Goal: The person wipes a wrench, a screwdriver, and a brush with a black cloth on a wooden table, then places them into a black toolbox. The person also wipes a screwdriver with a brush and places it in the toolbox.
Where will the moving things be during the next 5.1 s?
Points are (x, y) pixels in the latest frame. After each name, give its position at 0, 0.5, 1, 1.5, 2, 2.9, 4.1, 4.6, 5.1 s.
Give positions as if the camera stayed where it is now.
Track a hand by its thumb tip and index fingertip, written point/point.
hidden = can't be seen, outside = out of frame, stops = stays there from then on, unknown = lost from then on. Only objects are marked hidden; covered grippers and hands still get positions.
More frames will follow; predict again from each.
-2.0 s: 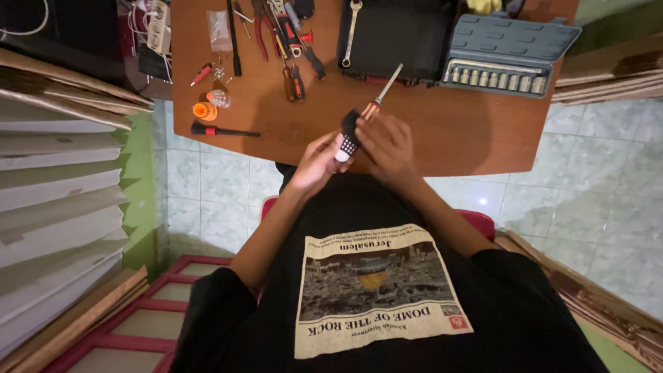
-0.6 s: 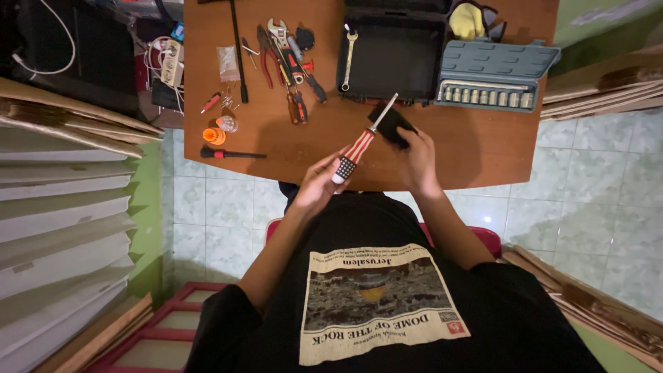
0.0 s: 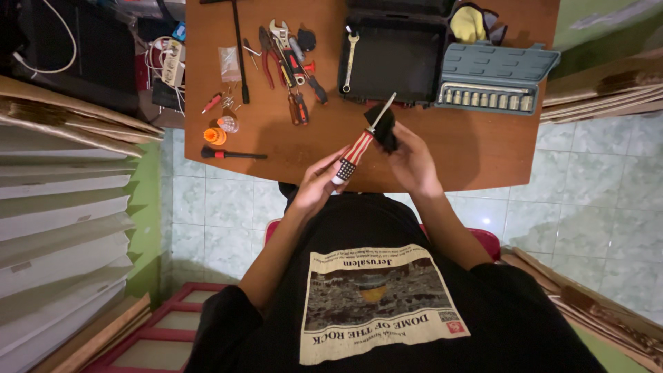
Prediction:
flag-patterned screwdriver: (364, 141) (359, 148) (348, 147) (350, 153) (349, 158) (350, 161) (353, 160) (337, 139) (336, 135)
small black cloth: (383, 127) (374, 130) (394, 128) (366, 128) (381, 131) (375, 153) (369, 154) (388, 125) (366, 138)
left hand: (337, 163)/(349, 147) (345, 174)/(347, 149) (345, 168)/(346, 144) (347, 171)/(348, 146) (344, 174)/(346, 149) (341, 178)/(351, 153) (344, 175)/(347, 151) (322, 152)/(329, 144) (324, 160)/(330, 145)
right hand: (398, 128)/(382, 117) (381, 138)/(377, 124) (391, 137)/(394, 127) (372, 154)/(363, 136) (382, 146)/(378, 135) (393, 156)/(384, 144) (385, 158)/(376, 145) (405, 126)/(407, 116) (366, 138)/(376, 121)

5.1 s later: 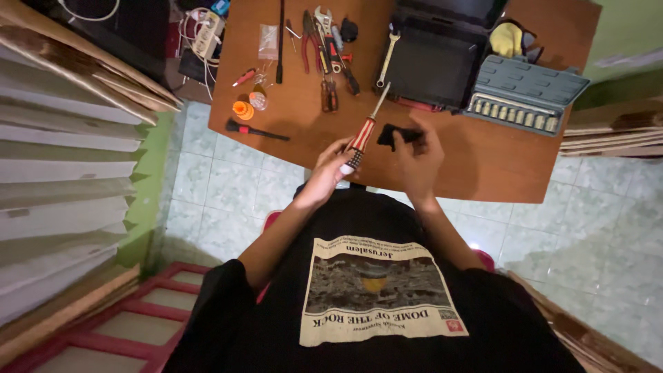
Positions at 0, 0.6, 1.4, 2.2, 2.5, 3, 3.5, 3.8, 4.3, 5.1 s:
flag-patterned screwdriver: (366, 130) (357, 141) (352, 142) (357, 149) (341, 172) (358, 145) (337, 161) (337, 168) (339, 166) (343, 167)
small black cloth: (397, 136) (353, 155) (355, 150) (343, 160) (354, 153) (345, 155) (344, 151) (346, 162) (344, 162) (351, 159)
left hand: (350, 152)/(358, 139) (337, 181)/(346, 153) (332, 188)/(336, 154) (334, 195)/(336, 164) (335, 194)/(337, 164) (333, 187)/(335, 159) (334, 176)/(336, 154) (333, 182)/(333, 156) (327, 173)/(332, 159) (333, 181)/(333, 160)
right hand: (396, 136)/(409, 120) (354, 173)/(351, 162) (361, 169)/(363, 168) (349, 188)/(348, 187) (358, 174)/(359, 173) (353, 179)/(349, 171) (349, 180)/(344, 161) (353, 179)/(347, 159) (355, 176)/(346, 158) (355, 184)/(351, 166)

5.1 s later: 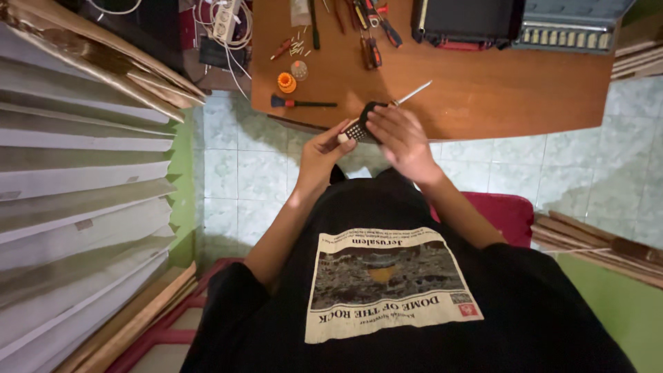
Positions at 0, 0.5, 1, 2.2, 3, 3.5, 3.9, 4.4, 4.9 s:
flag-patterned screwdriver: (360, 126) (389, 112) (376, 90) (323, 95) (291, 101) (292, 103) (297, 104) (327, 90) (328, 76)
small black cloth: (370, 114) (374, 119) (429, 93) (389, 95) stops
black and red brush: (304, 104) (304, 104) (304, 104) (304, 104) (304, 104) (303, 97) (349, 88) (366, 96) (379, 86)
left hand: (352, 143)/(348, 120) (353, 143)/(352, 127) (350, 120)/(349, 108) (308, 132)/(306, 124) (286, 140)/(281, 131) (288, 145)/(281, 135) (291, 146)/(284, 136) (314, 131)/(309, 117) (315, 118)/(307, 102)
right hand: (377, 141)/(371, 121) (381, 147)/(372, 128) (434, 98)/(431, 86) (352, 97)/(355, 86) (322, 97)/(322, 90) (323, 98)/(323, 95) (353, 92)/(353, 83) (362, 104)/(361, 95) (373, 80)/(368, 85)

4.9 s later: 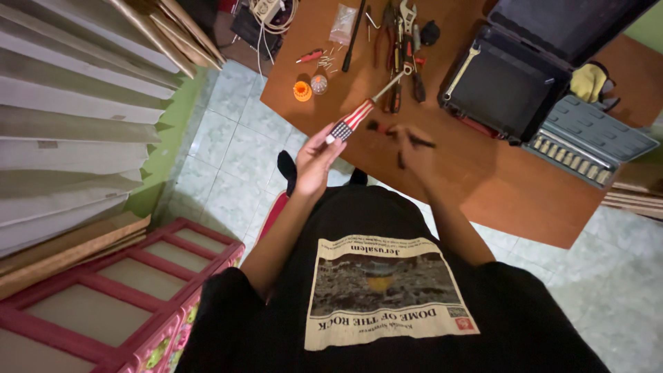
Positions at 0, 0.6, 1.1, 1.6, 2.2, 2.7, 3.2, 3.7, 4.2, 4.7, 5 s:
flag-patterned screwdriver: (363, 110) (395, 105) (400, 108) (398, 108) (402, 108) (407, 112) (408, 115) (409, 116) (404, 126) (411, 150) (405, 134)
black and red brush: (402, 135) (426, 158) (430, 161) (429, 158) (428, 163) (430, 166) (442, 167) (448, 170) (487, 158) (479, 155) (488, 168)
left hand: (336, 142)/(334, 124) (366, 135)/(362, 111) (373, 140)/(371, 113) (370, 140)/(368, 114) (370, 141)/(369, 113) (372, 135)/(371, 112) (370, 137)/(370, 114) (372, 144)/(372, 119) (358, 140)/(365, 126) (381, 179)/(389, 151) (375, 164)/(384, 145)
right hand: (399, 128)/(392, 130) (393, 148)/(400, 137) (395, 145)/(401, 132) (397, 142)/(406, 131) (396, 145)/(406, 134) (397, 146)/(409, 134) (408, 147)/(420, 136) (412, 148)/(423, 138) (462, 138)/(456, 128) (450, 131)/(442, 131) (453, 141)/(462, 133)

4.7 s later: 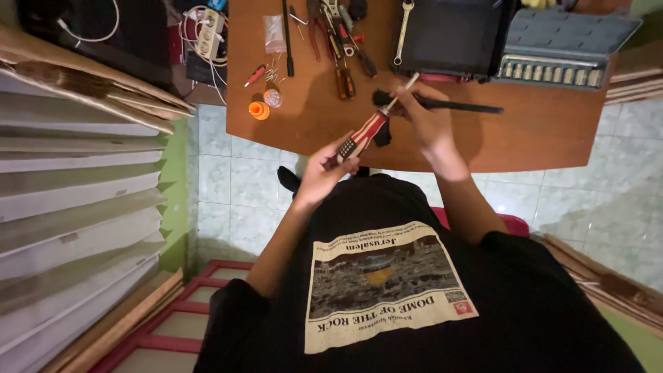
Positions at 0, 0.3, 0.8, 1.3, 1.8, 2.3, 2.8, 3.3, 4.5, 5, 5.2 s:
flag-patterned screwdriver: (374, 123) (361, 112) (360, 103) (360, 108) (363, 115) (366, 123) (366, 127) (368, 111) (379, 107) (393, 105) (400, 103)
black and red brush: (439, 104) (451, 115) (392, 169) (395, 160) (418, 145) (444, 138) (460, 131) (442, 92) (456, 81) (506, 49) (506, 49)
left hand: (356, 161)/(354, 133) (343, 150)/(346, 129) (331, 139)/(347, 133) (331, 142)/(345, 132) (332, 146)/(344, 132) (328, 148)/(345, 139) (327, 149)/(344, 142) (334, 134)/(350, 130) (353, 127)/(364, 125) (371, 127)/(380, 130) (378, 125)/(387, 126)
right hand: (403, 91)/(396, 94) (406, 100)/(412, 89) (360, 155)/(368, 141) (366, 147)/(373, 132) (384, 127)/(395, 114) (408, 116)/(419, 107) (417, 112)/(430, 103) (412, 107)/(419, 100) (419, 106)/(434, 105) (407, 124)/(401, 121) (411, 120)/(402, 117)

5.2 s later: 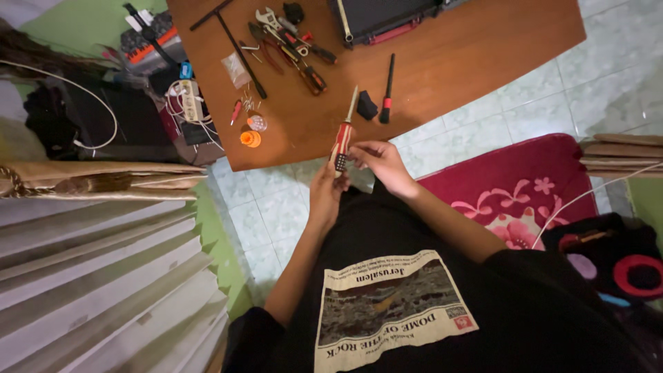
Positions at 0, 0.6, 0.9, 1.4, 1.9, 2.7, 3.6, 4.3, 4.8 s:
flag-patterned screwdriver: (344, 135) (368, 110) (365, 105) (350, 89) (347, 41) (349, 26) stops
left hand: (329, 165)/(341, 160) (352, 144)/(359, 132) (360, 141)/(358, 128) (360, 149)/(340, 117) (361, 109)/(342, 75) (370, 75)/(353, 47) (371, 74)/(354, 52) stops
right hand: (356, 151)/(349, 149) (370, 124)/(364, 126) (367, 117)/(362, 117) (354, 100)/(353, 101) (348, 55)/(352, 56) (351, 39)/(361, 39) (350, 36)/(361, 36) stops

